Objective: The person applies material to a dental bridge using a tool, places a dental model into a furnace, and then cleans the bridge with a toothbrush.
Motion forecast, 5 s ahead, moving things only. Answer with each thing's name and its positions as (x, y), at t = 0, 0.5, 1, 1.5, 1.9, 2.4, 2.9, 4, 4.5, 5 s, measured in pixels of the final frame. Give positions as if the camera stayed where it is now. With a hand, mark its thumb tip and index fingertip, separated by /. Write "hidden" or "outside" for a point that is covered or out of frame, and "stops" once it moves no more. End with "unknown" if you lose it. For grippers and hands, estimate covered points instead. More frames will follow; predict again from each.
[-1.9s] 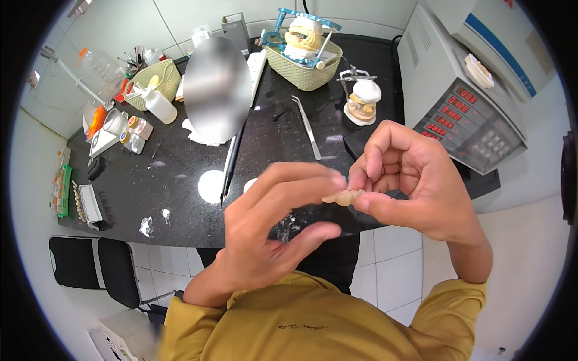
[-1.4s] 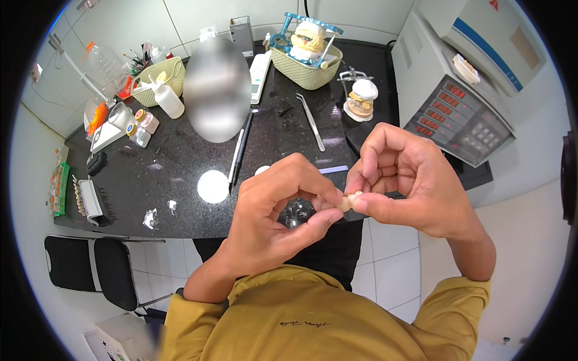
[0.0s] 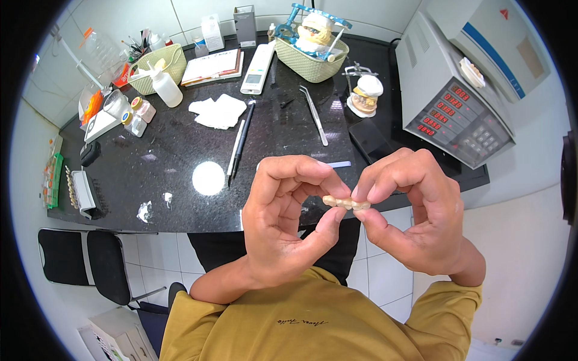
ivory dental bridge: (347, 203) (333, 208) (309, 218) (291, 225) (290, 220) (273, 220) (213, 204) (215, 207) (235, 212) (239, 214)
left hand: (340, 215)/(320, 168) (333, 223)/(316, 189) (314, 232)/(295, 213) (298, 238)/(282, 220) (297, 234)/(275, 220) (282, 229)/(275, 214) (206, 208)/(202, 180) (221, 216)/(202, 204) (241, 222)/(224, 212) (248, 224)/(232, 208)
right hand: (363, 213)/(374, 194) (350, 214)/(358, 190) (323, 222)/(332, 200) (301, 225)/(311, 210) (299, 221)/(309, 207) (286, 221)/(291, 210) (258, 139)/(252, 137) (226, 209)/(216, 190) (243, 214)/(236, 195) (248, 214)/(239, 201)

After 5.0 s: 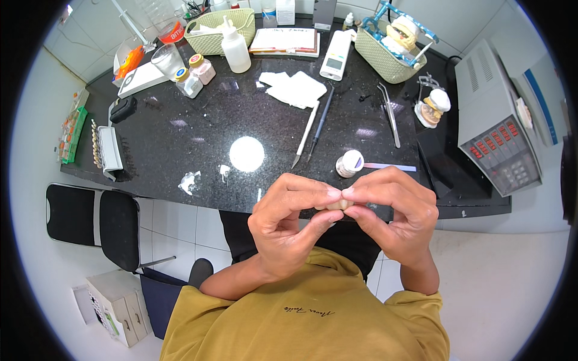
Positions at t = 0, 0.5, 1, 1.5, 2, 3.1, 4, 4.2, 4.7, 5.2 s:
ivory dental bridge: (338, 205) (335, 213) (330, 207) (338, 206) (354, 213) (354, 194) (524, 106) stops
left hand: (339, 216)/(333, 197) (343, 219)/(324, 206) (331, 216)/(321, 187) (323, 215)/(324, 187) (336, 214)/(341, 203) (339, 198)/(340, 189) (272, 172)/(274, 158) stops
right hand: (345, 206)/(347, 192) (344, 212)/(347, 202) (348, 209)/(347, 206) (350, 210)/(357, 203) (357, 218)/(362, 203) (372, 202)/(365, 187) (525, 110)/(524, 108) stops

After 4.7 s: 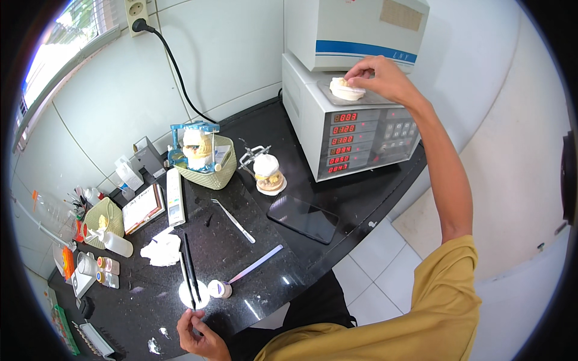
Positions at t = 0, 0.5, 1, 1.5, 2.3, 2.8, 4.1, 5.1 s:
small round white-lidded jar: (219, 289) (219, 289) (219, 289) (219, 289) (219, 289) (219, 289) (121, 344) (115, 333)
yellow-capped bottle of white powder: (107, 280) (107, 280) (107, 280) (107, 280) (107, 280) (107, 280) (107, 280) outside
right hand: (351, 82)/(351, 79) (351, 83)/(352, 81) (405, 111)/(390, 101) (392, 235)/(395, 221) (316, 322)/(302, 312) (399, 218)/(396, 217) (134, 346)/(117, 338) outside

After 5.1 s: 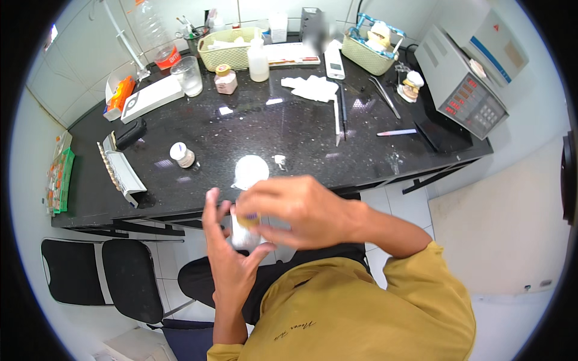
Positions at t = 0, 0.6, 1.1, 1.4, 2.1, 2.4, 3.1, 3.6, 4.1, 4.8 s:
flat metal spatula: (397, 133) (393, 133) (284, 174) (276, 174) (261, 180) (256, 180) (260, 174) (267, 182) (256, 193) (262, 198)
yellow-capped bottle of white powder: (246, 229) (217, 181) (225, 235) (226, 238) (246, 223) (247, 223) (248, 225) stops
left hand: (280, 241)/(211, 193) (230, 185)/(205, 172) (242, 231)/(212, 220) (240, 258)/(221, 238) (266, 236)/(240, 219) stops
right hand: (259, 225)/(244, 211) (406, 135)/(408, 132) (295, 171)/(283, 165) (289, 175)/(273, 164) (279, 188)/(258, 178) (273, 186)/(254, 179) (271, 180)/(255, 175) (287, 189)/(268, 179) (275, 197)/(255, 189) (287, 199)/(265, 190)

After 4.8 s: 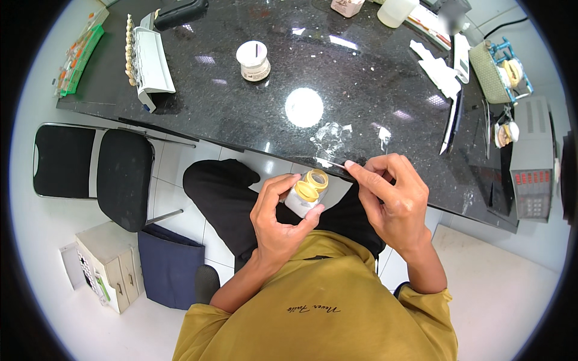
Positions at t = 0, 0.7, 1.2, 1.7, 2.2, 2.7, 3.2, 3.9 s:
flat metal spatula: (338, 164) (337, 160) (334, 157) (335, 169) (414, 141) outside (464, 20) (385, 207)
yellow-capped bottle of white powder: (305, 194) (301, 193) (299, 192) (296, 189) (291, 184) (343, 81) (365, 46) (365, 46)
yellow-capped bottle of pink powder: (348, 6) (348, 6) (348, 6) (348, 6) (348, 6) (349, 2) (413, 34) (350, 232)
left hand: (316, 207)/(297, 178) (316, 206)/(292, 178) (313, 204)/(289, 176) (305, 203)/(284, 174) (297, 199)/(232, 157) (341, 97)/(355, 55) (409, 116)/(387, 17) (361, 240)/(359, 223)
right hand: (368, 183)/(354, 163) (364, 180)/(351, 160) (360, 176)/(348, 156) (363, 184)/(346, 165) (418, 149)/(414, 132) outside (439, 36)/(437, 7) (379, 215)/(378, 213)

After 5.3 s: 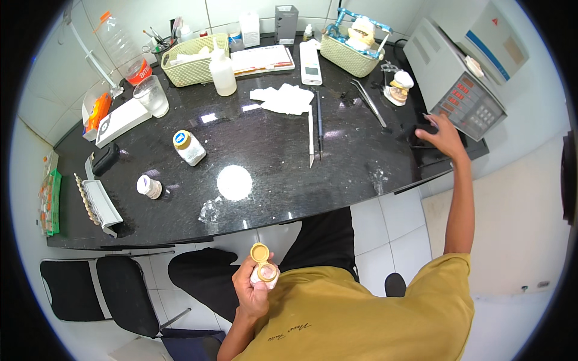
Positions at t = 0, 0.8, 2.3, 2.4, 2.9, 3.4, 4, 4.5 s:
flat metal spatula: (430, 119) (433, 140) hidden hidden hidden hidden hidden hidden
yellow-capped bottle of pink powder: (265, 275) (251, 273) (260, 272) stops
black smartphone: (437, 144) (437, 137) (421, 122) stops
left hand: (262, 281)/(268, 256) (244, 280)/(254, 254) (257, 276)/(265, 255) (257, 276)/(265, 255) (259, 279)/(266, 256) (260, 276)/(266, 256) stops
right hand: (420, 133)/(427, 117) (416, 140)/(440, 148) (420, 140)/(439, 120) (419, 140)/(438, 118) (419, 141)/(435, 116) (420, 139)/(439, 116) (421, 139)/(440, 115) (418, 142)/(438, 120)

